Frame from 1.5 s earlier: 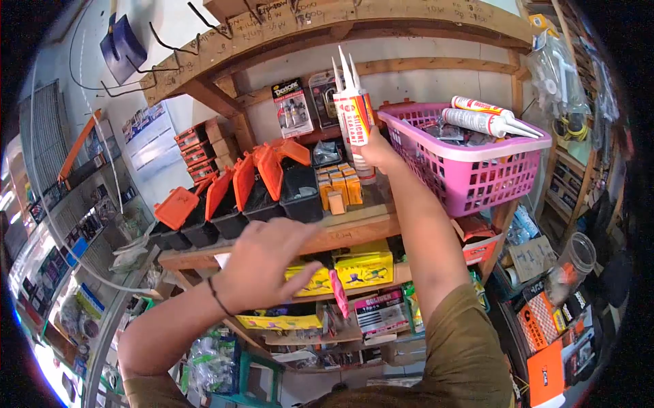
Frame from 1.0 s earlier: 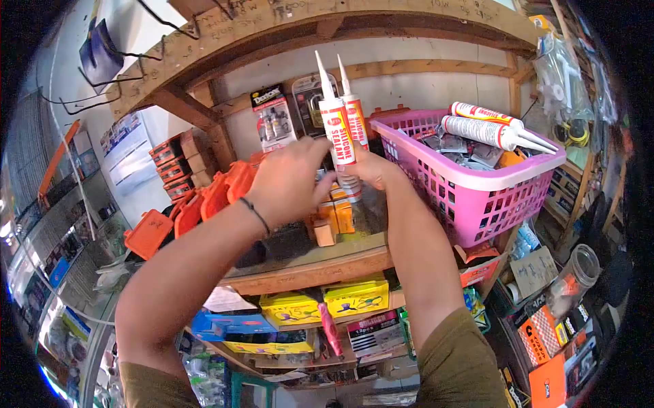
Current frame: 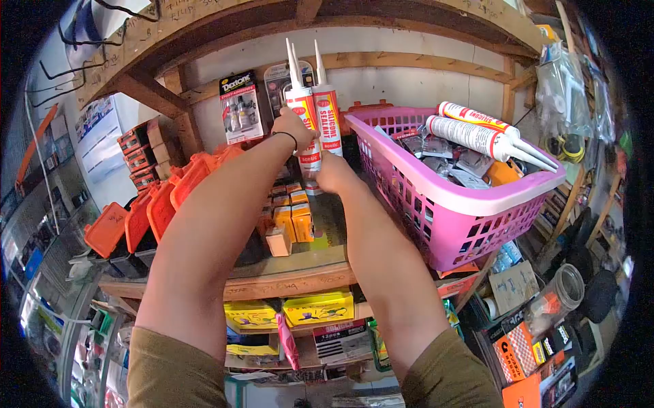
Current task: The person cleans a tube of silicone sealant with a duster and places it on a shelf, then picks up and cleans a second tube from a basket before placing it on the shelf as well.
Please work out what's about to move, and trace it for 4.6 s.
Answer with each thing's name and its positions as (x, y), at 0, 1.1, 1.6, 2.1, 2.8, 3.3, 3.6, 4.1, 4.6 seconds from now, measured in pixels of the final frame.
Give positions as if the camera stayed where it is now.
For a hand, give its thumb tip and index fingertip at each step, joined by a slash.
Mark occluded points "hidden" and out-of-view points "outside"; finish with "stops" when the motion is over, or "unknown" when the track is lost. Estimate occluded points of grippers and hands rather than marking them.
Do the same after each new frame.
white silicone sealant tube with blue and orange stripes: (468, 137) (468, 137) (468, 137) (468, 137) (468, 137) (468, 137) (468, 137) (466, 131) (455, 116)
left hand: (320, 137)/(285, 119) (301, 274)/(300, 255) outside outside outside (463, 379)/(464, 366) (528, 141)/(526, 118) (492, 143)/(499, 124) (481, 120)/(487, 79)
right hand: (313, 176)/(321, 161) (318, 184)/(323, 174) outside outside outside (566, 210)/(567, 208) (537, 143)/(538, 130) (532, 154)/(529, 146) (554, 146)/(549, 137)

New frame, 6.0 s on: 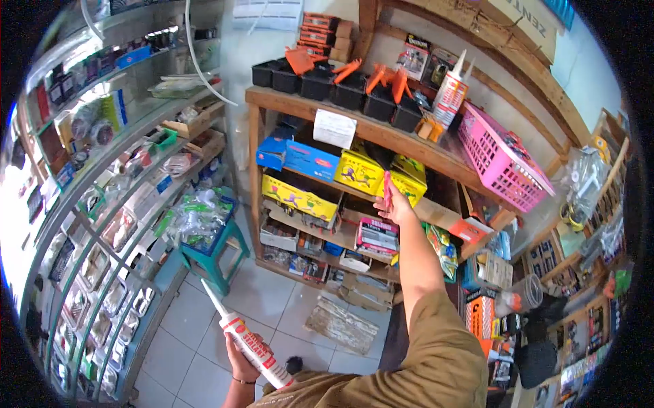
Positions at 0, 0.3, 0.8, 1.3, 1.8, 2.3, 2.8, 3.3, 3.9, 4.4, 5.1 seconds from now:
white silicone sealant tube with blue and orange stripes: (256, 351) (283, 347) (322, 329) (366, 305) (360, 297) (350, 311) (333, 314) (296, 311) (266, 326) (296, 316) (324, 291)
black feather duster with pink handle: (387, 186) (376, 240) (377, 327) (368, 350) (370, 348) (350, 369) (338, 372) (305, 367) (314, 318) (334, 315) (342, 340)
left hand: (224, 333)/(245, 324) (255, 321)/(280, 326) (351, 297)/(372, 296) (364, 294)/(387, 292) (350, 296)/(381, 294) (338, 299)/(373, 297) (319, 303)/(351, 299) (276, 305)/(307, 297) (230, 310)/(259, 299) (270, 300)/(303, 286) (304, 284)/(329, 269)
right hand: (390, 183)/(384, 193) (373, 306)/(367, 304) (406, 383)/(403, 379) (409, 386)/(412, 393) (410, 385)/(413, 390) (403, 393)/(404, 394) (398, 393)/(399, 393) (377, 390)/(380, 391) (352, 370)/(358, 377) (384, 352)/(394, 356) (405, 338)/(409, 343)

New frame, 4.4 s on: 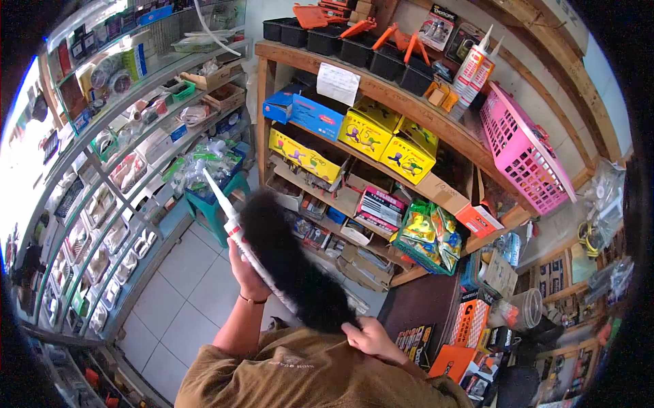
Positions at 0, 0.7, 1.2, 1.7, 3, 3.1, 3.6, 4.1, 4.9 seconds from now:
white silicone sealant tube with blue and orange stripes: (257, 265) (299, 243) (299, 258) (295, 256) (317, 257) (318, 262) (330, 262) (336, 263) (340, 265)
black feather duster with pink handle: (296, 273) (299, 303) (293, 315) (299, 308) (311, 310) (353, 264) (371, 260) (363, 267) (369, 270)
left hand: (227, 239)/(263, 231) (264, 228)/(295, 218) (267, 244)/(297, 234) (264, 248)/(297, 237) (291, 237)/(318, 230) (290, 238)/(313, 230) (293, 233)/(324, 225) (304, 235)/(337, 231) (314, 237)/(340, 231)
right hand: (341, 328)/(353, 337) (370, 319)/(376, 327) (365, 330)/(366, 330) (364, 336)/(373, 339) (374, 333)/(386, 337) (376, 331)/(388, 338) (388, 324)/(393, 333) (391, 329)/(395, 334) (392, 333)/(396, 335)

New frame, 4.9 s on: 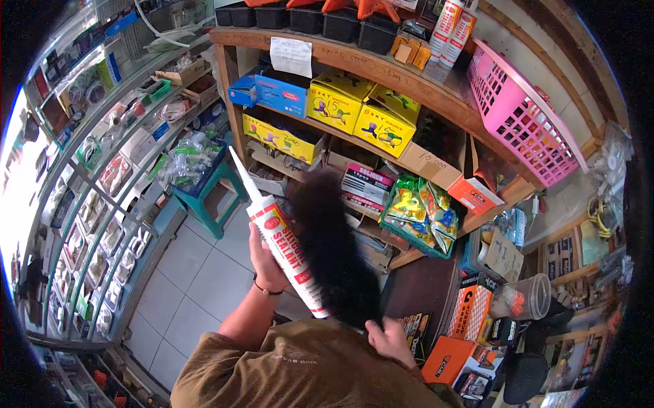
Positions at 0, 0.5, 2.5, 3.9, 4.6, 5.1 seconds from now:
white silicone sealant tube with blue and orange stripes: (288, 255) (290, 240) (318, 268) (331, 294) (306, 196) (271, 191)
black feather duster with pink handle: (336, 258) (296, 288) (375, 265) (339, 275) (328, 288) (306, 266)
left hand: (255, 224)/(286, 216) (251, 220)/(287, 212) (278, 227)/(317, 215) (297, 222)/(330, 219) (292, 234)/(336, 242) (260, 205)/(302, 209)
right hand: (363, 331)/(370, 333) (361, 335)/(367, 335) (375, 349)/(382, 348) (379, 342)/(387, 341) (370, 354)/(375, 352) (335, 343)/(342, 341)

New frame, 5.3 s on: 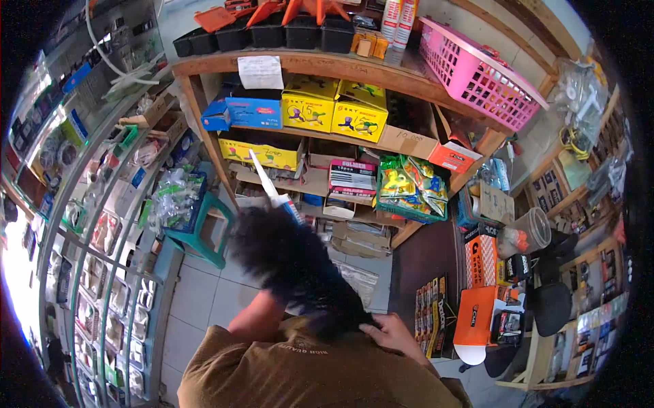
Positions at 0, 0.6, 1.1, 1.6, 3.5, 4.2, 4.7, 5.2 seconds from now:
white silicone sealant tube with blue and orange stripes: (290, 212) (272, 263) (255, 234) (267, 224) (267, 251) (300, 272) (254, 238) (267, 247)
black feather duster with pink handle: (301, 275) (310, 264) (282, 243) (322, 245) (368, 296) (317, 255) (296, 272) (291, 252)
left hand: (268, 220)/(300, 214) (241, 234)/(271, 226) (258, 227)/(266, 204) (238, 201)/(260, 185) (233, 222)/(266, 211) (281, 250)/(298, 250) (272, 259)/(285, 252) (249, 240)/(264, 230)
right hand: (363, 323)/(369, 318) (341, 325)/(349, 328) (312, 314)/(318, 312) (353, 331)/(359, 322) (383, 324)/(385, 329) (342, 295)/(344, 308) (338, 306)/(351, 309) (336, 290)/(347, 292)

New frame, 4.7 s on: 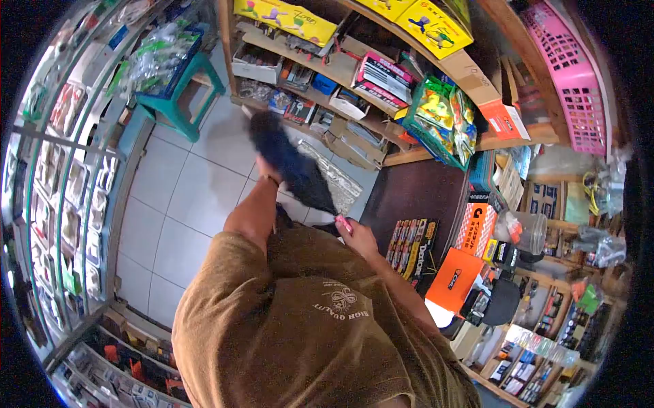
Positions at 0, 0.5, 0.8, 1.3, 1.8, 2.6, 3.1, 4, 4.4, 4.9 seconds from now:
white silicone sealant tube with blue and orange stripes: (248, 113) (264, 127) (270, 129) (272, 124) (252, 84) (291, 119) (291, 117) (278, 94) (288, 113) (284, 85)
black feather duster with pink handle: (294, 168) (296, 142) (317, 132) (308, 134) (302, 141) (335, 123) (333, 119) (297, 132) (335, 112) (293, 130)
left hand: (264, 144)/(283, 138) (243, 114)/(265, 105) (242, 113)/(262, 104) (245, 104)/(265, 95) (250, 98)/(271, 91) (263, 95)/(285, 91) (264, 93)/(290, 87) (254, 87)/(279, 79) (261, 84)/(286, 86) (267, 82)/(289, 79)
right hand: (337, 225)/(347, 231) (341, 206)/(350, 210) (348, 204)/(356, 209) (352, 203)/(362, 206) (358, 201)/(368, 206) (356, 200)/(364, 207) (356, 198)/(363, 203) (356, 185)/(366, 189) (362, 183)/(369, 190) (356, 187)/(365, 194)

